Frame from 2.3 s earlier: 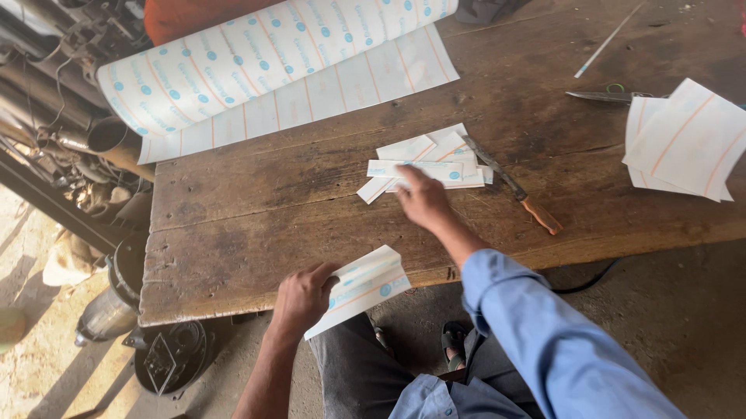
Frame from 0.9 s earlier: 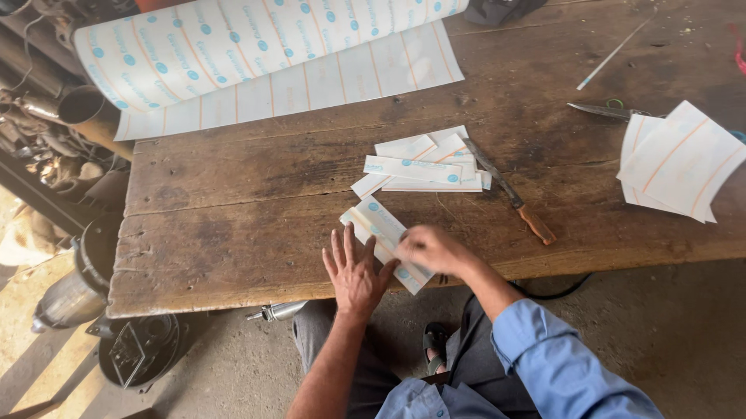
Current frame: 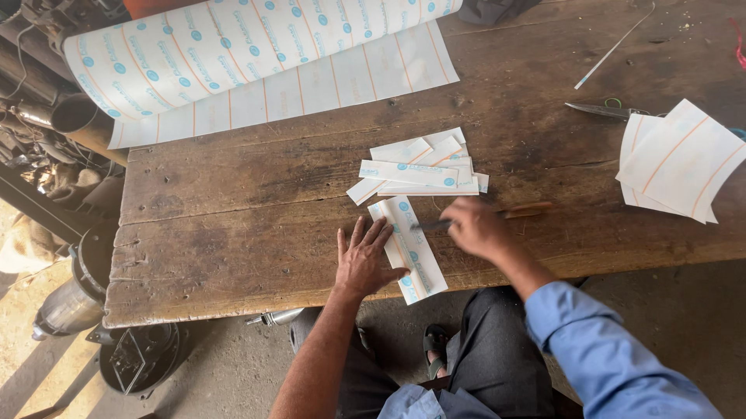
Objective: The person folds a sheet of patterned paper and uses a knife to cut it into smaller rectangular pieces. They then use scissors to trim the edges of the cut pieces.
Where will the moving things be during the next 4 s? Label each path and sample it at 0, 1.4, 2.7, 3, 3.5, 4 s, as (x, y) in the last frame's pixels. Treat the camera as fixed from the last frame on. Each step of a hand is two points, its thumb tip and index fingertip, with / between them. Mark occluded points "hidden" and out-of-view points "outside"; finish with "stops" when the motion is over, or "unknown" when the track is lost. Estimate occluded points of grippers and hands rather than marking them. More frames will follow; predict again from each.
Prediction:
knife with wooden handle: (484, 216) (461, 190) (521, 210) (511, 209) stops
folded patterned paper: (408, 248) (411, 248) (411, 269) (403, 266) (388, 250) (381, 248)
left hand: (409, 280)/(390, 227) (414, 276)/(390, 228) (402, 312)/(400, 258) (404, 281)/(399, 270) (405, 271)/(376, 242) (369, 251)/(359, 229)
right hand: (449, 219)/(445, 218) (394, 206)/(404, 203) (458, 246)/(454, 242) (434, 241)/(427, 228) (391, 225)/(387, 218) (372, 236)/(363, 223)

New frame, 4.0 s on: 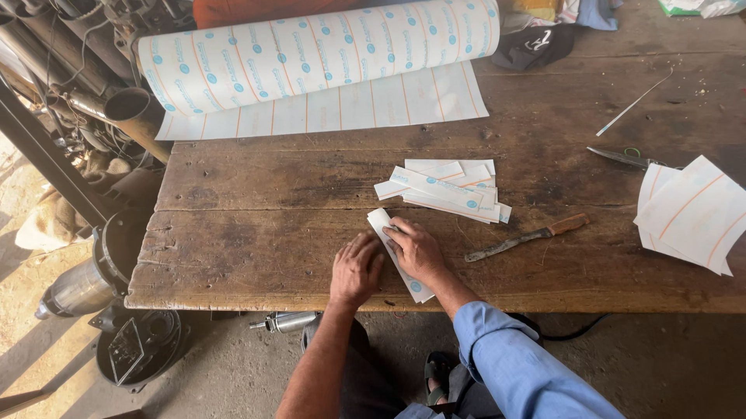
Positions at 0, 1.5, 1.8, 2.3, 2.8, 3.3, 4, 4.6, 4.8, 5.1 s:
knife with wooden handle: (527, 237) (527, 237) (527, 237) (527, 237) (527, 237) (527, 237) (532, 252) (488, 260) (482, 252) (461, 216)
left hand: (389, 257)/(381, 236) (407, 268)/(381, 234) (407, 267)/(381, 233) (407, 268)/(381, 234) (407, 271)/(383, 235) (403, 271)/(384, 238) (424, 291)/(407, 249) (422, 289)/(402, 246) (423, 288)/(396, 242) (424, 286)/(396, 243)
right hand: (392, 244)/(385, 230) (393, 230)/(382, 217) (393, 231)/(382, 217) (393, 231)/(383, 216) (394, 237)/(393, 231) (450, 324)/(449, 316) (471, 264)/(472, 256) (438, 277)/(432, 271) (433, 268)/(429, 263) (413, 225)/(411, 224)

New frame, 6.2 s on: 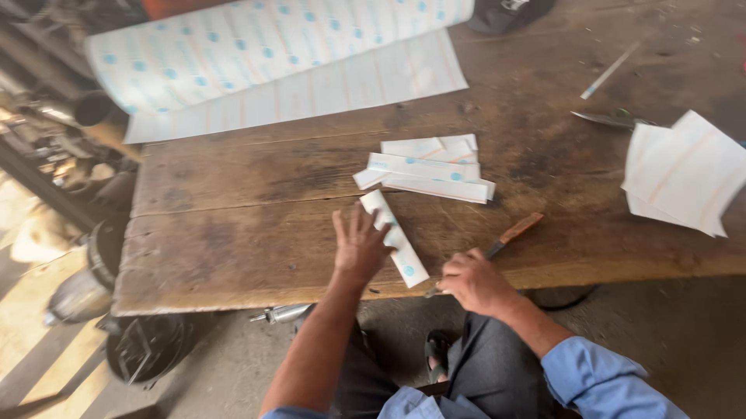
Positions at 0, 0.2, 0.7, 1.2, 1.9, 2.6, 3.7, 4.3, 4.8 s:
knife with wooden handle: (490, 251) (481, 225) (509, 222) (509, 257) (512, 284) (481, 278) (438, 343) (537, 278) (526, 277)
folded patterned paper: (394, 239) (377, 253) (361, 269) (401, 256) (413, 236) (443, 245) (430, 253) (432, 243) (438, 238)
left hand: (398, 250)/(394, 222) (398, 259)/(400, 235) (404, 258)/(396, 238) (430, 255)/(415, 251) (432, 266)/(451, 254) (457, 263)/(467, 251) (419, 267)/(429, 237) (444, 251)/(436, 232) (438, 262)/(455, 240)
right hand: (445, 286)/(443, 285) (447, 242)/(452, 229) (523, 239)/(528, 216) (536, 284)/(533, 268) (525, 297)/(540, 297) (494, 292)/(511, 292) (472, 353)/(482, 349) (564, 302)/(573, 303) (548, 291)/(562, 289)

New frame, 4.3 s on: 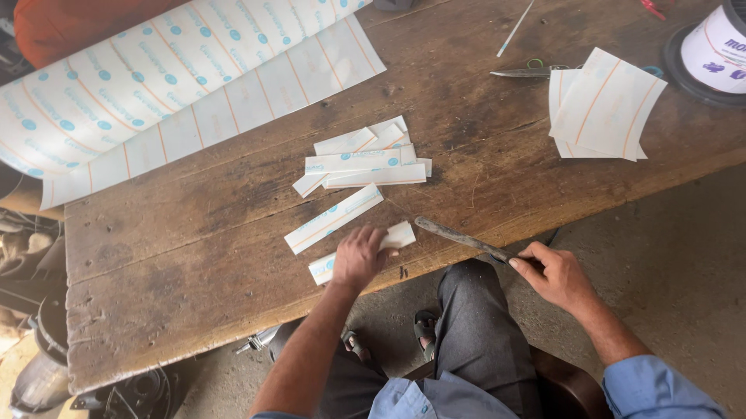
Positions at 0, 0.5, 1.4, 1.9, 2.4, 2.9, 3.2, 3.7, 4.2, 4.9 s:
knife with wooden handle: (484, 248) (474, 252) (427, 271) (406, 276) (385, 328) (471, 304) (476, 293) (473, 256) (475, 264) (435, 271)
folded patterned paper: (362, 253) (359, 256) (387, 255) (394, 251) (399, 232) (390, 189) stops
patterned paper strip: (333, 219) (333, 219) (333, 219) (333, 219) (333, 219) (328, 219) (315, 232) (361, 265) (363, 264) (397, 254)
left hand: (394, 248)/(382, 232) (391, 260)/(401, 235) (414, 257)/(423, 243) (395, 260)/(406, 244) (403, 255)/(408, 222) (379, 212)/(363, 173) (324, 212)/(314, 210) (395, 265)/(380, 259) (395, 266)/(412, 250) (428, 251)/(429, 240)
right hand: (514, 262)/(523, 261) (498, 256)/(510, 251) (440, 280)/(455, 276) (418, 286)/(436, 283) (410, 327)/(420, 319) (500, 319)/(507, 319) (504, 307)/(511, 308) (505, 270)/(516, 266) (494, 269)/(508, 264) (443, 279)/(459, 274)

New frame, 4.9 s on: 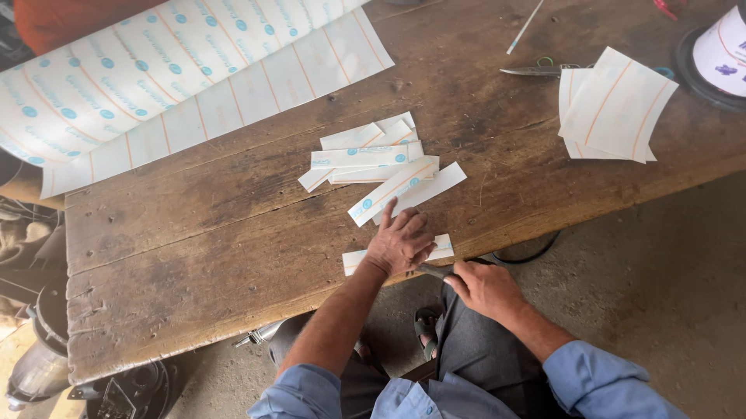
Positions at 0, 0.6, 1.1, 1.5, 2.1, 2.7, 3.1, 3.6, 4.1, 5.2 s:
knife with wooden handle: (437, 271) (402, 280) (442, 282) (493, 142) (488, 143) (482, 144) (475, 143) (467, 144) stops
folded patterned paper: (393, 191) (393, 191) (393, 191) (393, 191) (396, 174) (391, 195) (386, 193) (369, 208) (369, 208) hidden
pile of paper strips: (364, 152) (364, 152) (364, 152) (376, 158) (376, 177) (374, 189) (364, 212) (338, 219) (319, 226) (319, 226)
patterned paper strip: (397, 254) (399, 251) (397, 228) (390, 202) hidden hidden hidden hidden hidden hidden
narrow paper strip with blue logos: hidden hidden hidden hidden hidden hidden hidden (311, 220) (271, 219) (371, 261)
white sheet with orange lines: (618, 105) (618, 105) (618, 105) (618, 105) (618, 105) (618, 105) (618, 105) (618, 105) (592, 99) (382, 206)
left hand: (429, 251)/(430, 239) (384, 268)/(397, 250) (388, 252)/(382, 209) (393, 166)/(349, 115) (400, 210)/(373, 156) (400, 209)/(376, 144) (376, 235)/(357, 191) (318, 234)/(300, 216) (277, 220)/(272, 218) (365, 264)/(372, 265)
right hand: (445, 279)/(461, 274) (406, 300)/(420, 296) (446, 293)/(454, 285) (495, 185)/(512, 168) (495, 183)/(510, 165) (491, 184)/(505, 165) (490, 182)/(500, 161) (497, 152)/(513, 138) (538, 151)/(558, 139) (405, 265)/(407, 263)

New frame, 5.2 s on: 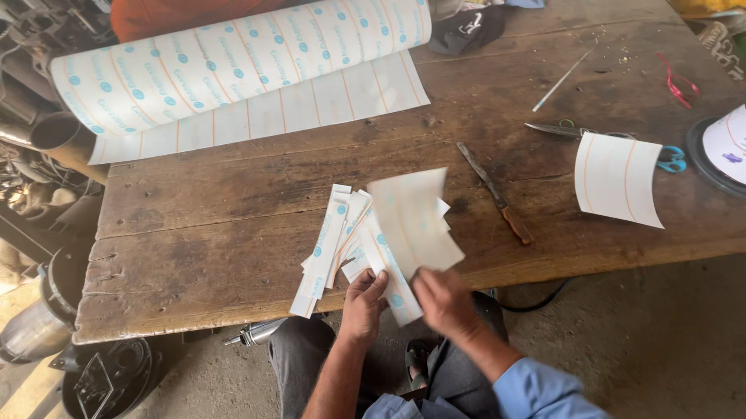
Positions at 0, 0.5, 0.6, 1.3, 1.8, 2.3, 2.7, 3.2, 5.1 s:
narrow paper strip with blue logos: (388, 274) (377, 247) (382, 243) (385, 249) (392, 248) (394, 246) (396, 246) (399, 252) (277, 239)
white sheet with orange lines: (415, 221) (416, 245) (418, 236) (433, 225) (438, 225) (442, 222) (443, 223) (444, 228) (328, 243)
white sheet with orange lines: (619, 178) (619, 178) (619, 178) (619, 178) (619, 178) (619, 178) (619, 178) (619, 178) (651, 171)
left hand: (382, 275)/(388, 278) (379, 257)/(356, 238) (386, 256)/(367, 236) (381, 252)/(384, 251) (375, 237)/(387, 248) (379, 237)/(386, 250) (379, 236)/(385, 245) (377, 232)/(382, 243) unknown
right hand: (421, 284)/(424, 282) (409, 313)/(411, 325) (421, 305)/(416, 315) (415, 295)/(415, 288) (421, 294)/(419, 288) (420, 297)/(419, 290) (423, 296)/(422, 288) (426, 301)/(425, 292) (594, 168)/(608, 171)

